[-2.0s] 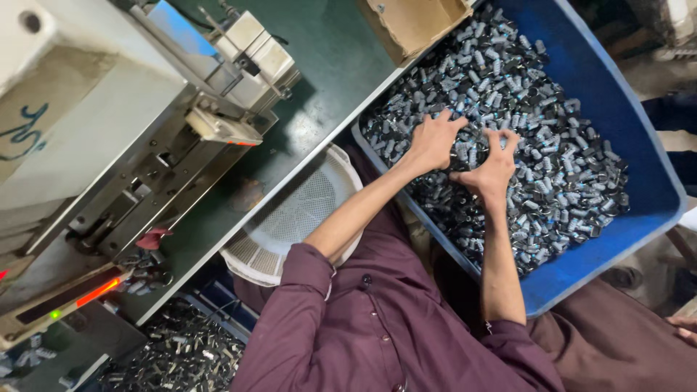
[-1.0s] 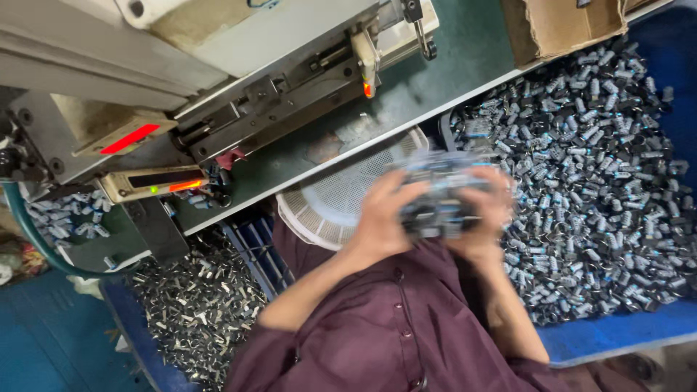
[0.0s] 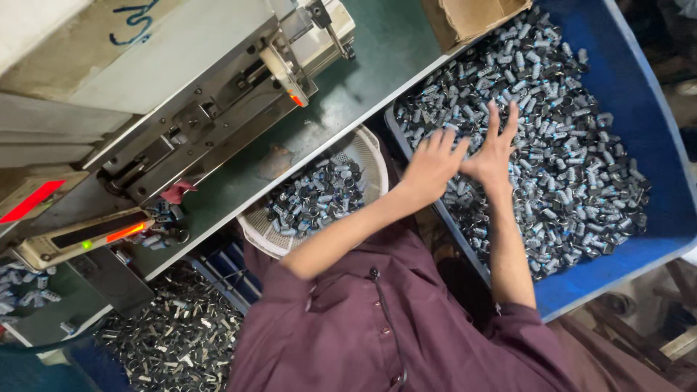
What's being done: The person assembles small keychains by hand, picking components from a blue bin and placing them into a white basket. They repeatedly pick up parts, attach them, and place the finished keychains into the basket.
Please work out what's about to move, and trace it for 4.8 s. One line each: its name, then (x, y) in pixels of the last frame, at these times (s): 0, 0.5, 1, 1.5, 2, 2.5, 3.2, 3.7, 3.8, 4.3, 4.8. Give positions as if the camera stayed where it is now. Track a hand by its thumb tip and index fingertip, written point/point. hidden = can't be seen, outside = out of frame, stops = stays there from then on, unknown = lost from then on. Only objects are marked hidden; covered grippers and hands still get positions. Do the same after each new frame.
handful of gray-blue components: hidden (465, 144) (466, 144) (473, 149) (491, 156) (513, 158) (541, 120) (326, 207) (328, 204) (309, 208) hidden
left hand: (445, 171)/(467, 135) (453, 131)/(454, 97) (452, 137)/(451, 110) (456, 164)/(467, 137) (476, 152)/(486, 144) (502, 150)/(511, 144) (539, 138)/(562, 101) (327, 224)/(310, 191) (322, 222)/(307, 187) (275, 234)/(268, 231) (266, 233)/(253, 226)
right hand: (446, 145)/(494, 91) (438, 176)/(473, 119) (440, 165)/(467, 123) (448, 167)/(477, 130) (459, 166)/(502, 149) (477, 161)/(525, 150) (496, 157)/(577, 132) (334, 218)/(343, 194) (336, 215)/(334, 188) (334, 204)/(330, 180) (308, 207)/(303, 201)

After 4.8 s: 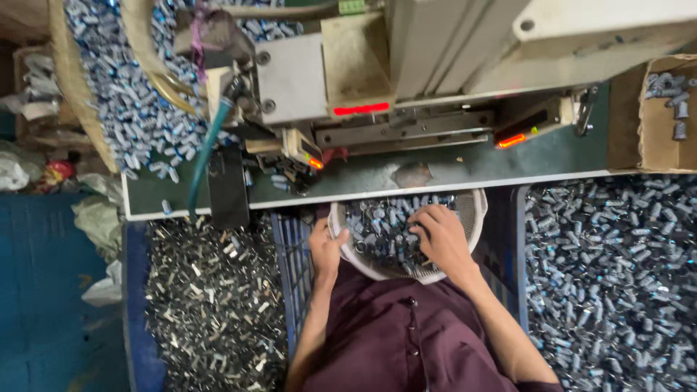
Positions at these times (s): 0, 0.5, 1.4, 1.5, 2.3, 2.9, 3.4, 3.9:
small gray-blue cylindrical component: hidden (398, 220) (419, 212) (430, 187) hidden hidden hidden hidden
left hand: (349, 228)/(340, 216) (395, 239)/(394, 212) (388, 229)/(387, 228) (378, 228)/(375, 227) (376, 226)/(375, 228) (385, 231)/(382, 228) (383, 233)/(382, 228) (382, 238)/(384, 228)
right hand: (414, 228)/(414, 221) (392, 225)/(400, 216) (416, 210)/(429, 203) (434, 186)/(447, 180) (411, 192)/(411, 197) (393, 229)/(401, 216) stops

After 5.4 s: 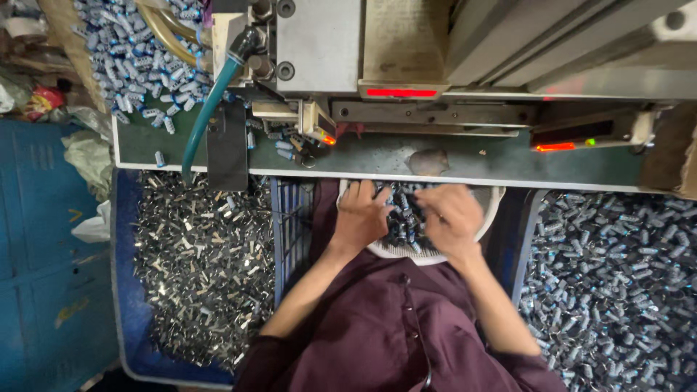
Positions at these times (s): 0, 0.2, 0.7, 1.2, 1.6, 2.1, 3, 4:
small gray-blue cylindrical component: hidden hidden (400, 198) (398, 212) (394, 206) (447, 194) (397, 217) (414, 228)
bunch of black metal clips: hidden (373, 201) (380, 210) (378, 216) (374, 215) (365, 216) hidden hidden
left hand: (386, 209)/(386, 194) (382, 211)/(388, 196) (384, 205)/(387, 194) (389, 211)/(390, 206) (389, 211)/(381, 206) (388, 211)/(369, 220) (407, 218)/(397, 208) (402, 223)/(419, 216)
right hand: (430, 202)/(420, 195) (408, 219)/(408, 209) (411, 198)/(410, 192) (408, 218)/(412, 213) (406, 207)/(409, 206) (442, 200)/(450, 187) (403, 216)/(403, 208) (412, 223)/(410, 220)

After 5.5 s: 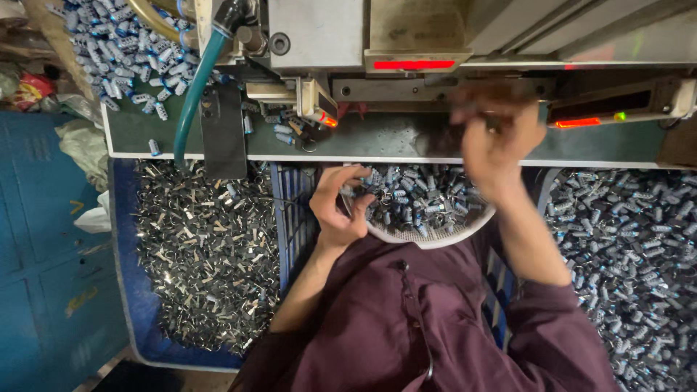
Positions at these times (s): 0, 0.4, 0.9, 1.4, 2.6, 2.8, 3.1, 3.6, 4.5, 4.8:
small gray-blue cylindrical component: hidden hidden hidden hidden hidden hidden hidden (401, 203) (442, 177) hidden
bunch of black metal clips: (348, 196) (336, 195) (365, 199) (380, 199) (374, 192) (369, 189) (367, 184) (364, 184) (367, 197) (369, 191)
left hand: (373, 188)/(357, 163) (355, 181)/(349, 169) (369, 195)/(369, 185) (385, 201)/(384, 192) (379, 189)/(383, 186) (373, 183)/(380, 183) (374, 174)/(379, 179) (370, 173)/(375, 176) (384, 195)/(380, 191) (377, 186)/(379, 182)
right hand: (475, 111)/(486, 101) (464, 77)/(446, 69) (416, 197)/(412, 196) (401, 200)/(401, 194) (481, 122)/(481, 122) (465, 66)/(455, 57) (470, 128)/(457, 116) (410, 195)/(406, 187) (433, 178)/(448, 169) (471, 94)/(479, 85)

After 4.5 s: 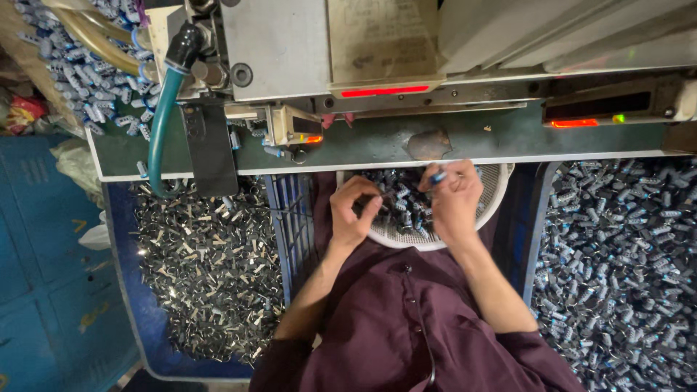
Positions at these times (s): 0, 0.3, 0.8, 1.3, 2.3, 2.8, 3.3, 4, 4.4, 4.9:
small gray-blue cylindrical component: hidden hidden hidden hidden (410, 191) (446, 165) hidden hidden hidden hidden
bunch of black metal clips: (362, 204) (365, 196) (363, 193) (368, 197) (386, 202) (381, 205) hidden hidden hidden hidden
left hand: (379, 200)/(375, 196) (372, 191)/(374, 186) (373, 188)/(376, 184) (360, 185)/(366, 189) (396, 196)/(397, 188) (397, 210)/(396, 205) (228, 128)/(226, 125) outside outside (217, 143)/(225, 135)
right hand: (428, 179)/(444, 170) (461, 93)/(468, 85) (458, 130)/(448, 120) (400, 211)/(405, 183) (419, 191)/(424, 184) (457, 157)/(464, 163) (448, 83)/(434, 69) (392, 232)/(380, 227) (385, 228)/(374, 224) (385, 216)/(382, 210)

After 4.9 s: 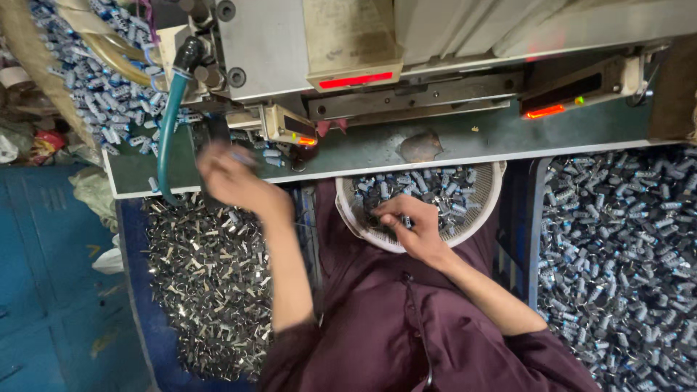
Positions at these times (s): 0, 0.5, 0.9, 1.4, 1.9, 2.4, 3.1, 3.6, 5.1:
small gray cylindrical component: hidden (441, 185) (505, 131) stops
left hand: (221, 155)/(229, 148) (389, 213)/(385, 204) (385, 201)/(376, 192) (390, 208)/(385, 190) (395, 207)/(394, 198) (382, 209)/(384, 202) (369, 201)/(366, 199) (383, 201)/(378, 189) (371, 199)/(365, 198)
right hand: (383, 219)/(379, 213) (443, 189)/(454, 181) (500, 138)/(516, 122) (404, 198)/(403, 187) (406, 199)/(419, 193) (454, 117)/(449, 100) (403, 198)/(398, 189) (401, 197)/(394, 190) (409, 201)/(399, 187)

